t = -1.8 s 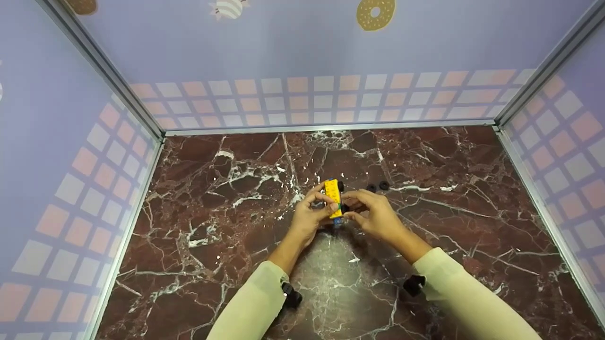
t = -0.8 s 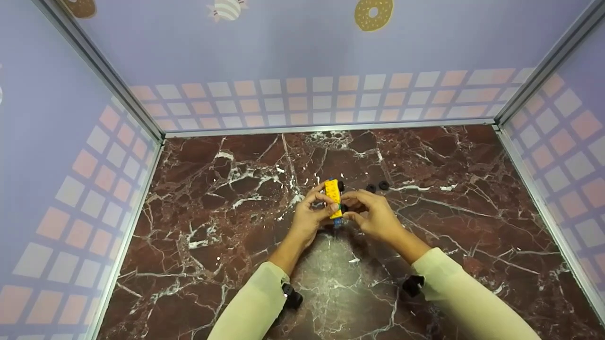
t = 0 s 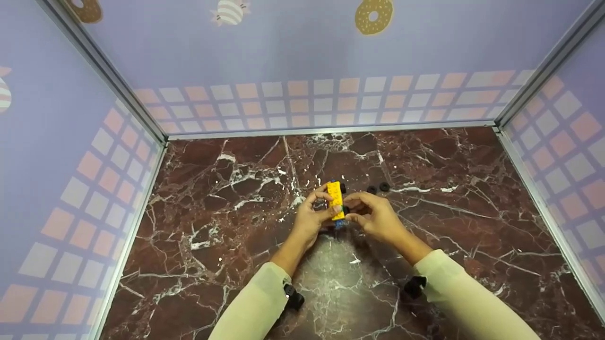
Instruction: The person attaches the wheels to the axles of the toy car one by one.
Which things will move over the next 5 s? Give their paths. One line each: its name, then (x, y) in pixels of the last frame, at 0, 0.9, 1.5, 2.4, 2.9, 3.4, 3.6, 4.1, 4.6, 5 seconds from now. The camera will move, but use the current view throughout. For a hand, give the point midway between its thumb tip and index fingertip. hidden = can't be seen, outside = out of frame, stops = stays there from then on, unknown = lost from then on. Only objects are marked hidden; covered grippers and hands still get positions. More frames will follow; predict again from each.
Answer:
left hand: (334, 200) (327, 186) (329, 187) (335, 191) (334, 192) (330, 191) (328, 189) (322, 185) stops
right hand: (341, 206) (346, 194) (344, 176) (342, 176) (346, 177) (349, 178) (350, 179) (348, 189) (344, 197) (341, 200)

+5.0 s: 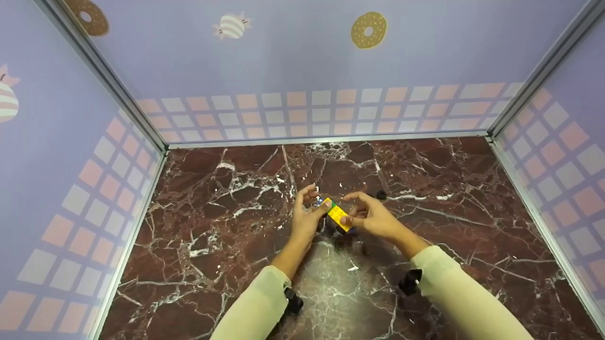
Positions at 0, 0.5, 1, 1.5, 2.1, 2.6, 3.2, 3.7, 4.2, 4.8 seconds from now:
left hand: (320, 189) (320, 189) (324, 190) (329, 194) (334, 199) (334, 202) (333, 202) (333, 204) stops
right hand: (339, 207) (336, 211) (339, 216) (339, 213) (341, 213) (340, 213) (340, 213) (340, 212) (345, 209) (358, 205)

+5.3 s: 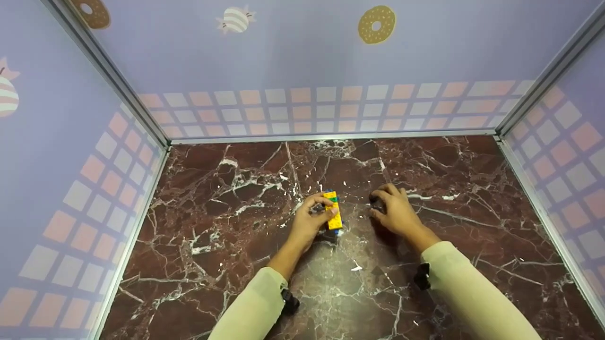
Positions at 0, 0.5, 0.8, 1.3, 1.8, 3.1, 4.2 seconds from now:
small black toy wheel: (373, 199) (372, 199) (372, 200) (373, 202) (374, 204) (370, 204) (355, 197)
right hand: (368, 199) (367, 197) (368, 197) (367, 201) (369, 202) (364, 199) (351, 194)

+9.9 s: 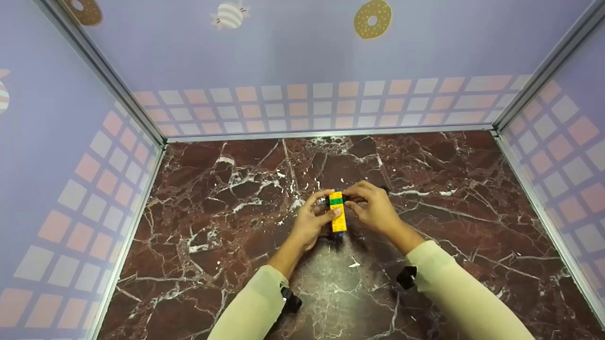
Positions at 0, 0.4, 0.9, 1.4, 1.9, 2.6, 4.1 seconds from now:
small black toy wheel: (386, 189) (386, 189) (386, 189) (386, 189) (386, 189) (382, 194) (383, 202)
right hand: (341, 195) (341, 195) (341, 193) (359, 188) (377, 188) (378, 191) (379, 199)

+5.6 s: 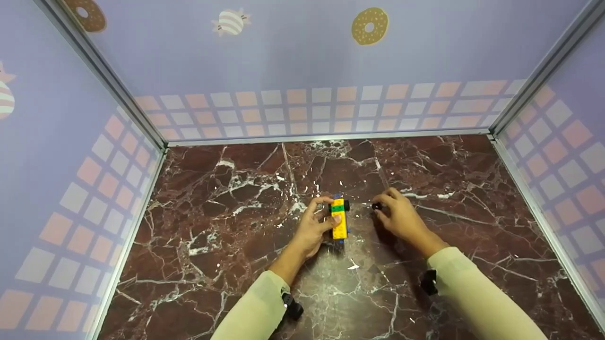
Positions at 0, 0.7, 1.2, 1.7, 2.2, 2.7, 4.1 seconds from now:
small black toy wheel: (376, 206) (375, 207) (373, 208) (373, 208) (369, 207) (364, 210) (349, 221)
right hand: (371, 203) (370, 205) (370, 205) (369, 206) (365, 206) (360, 208) (344, 219)

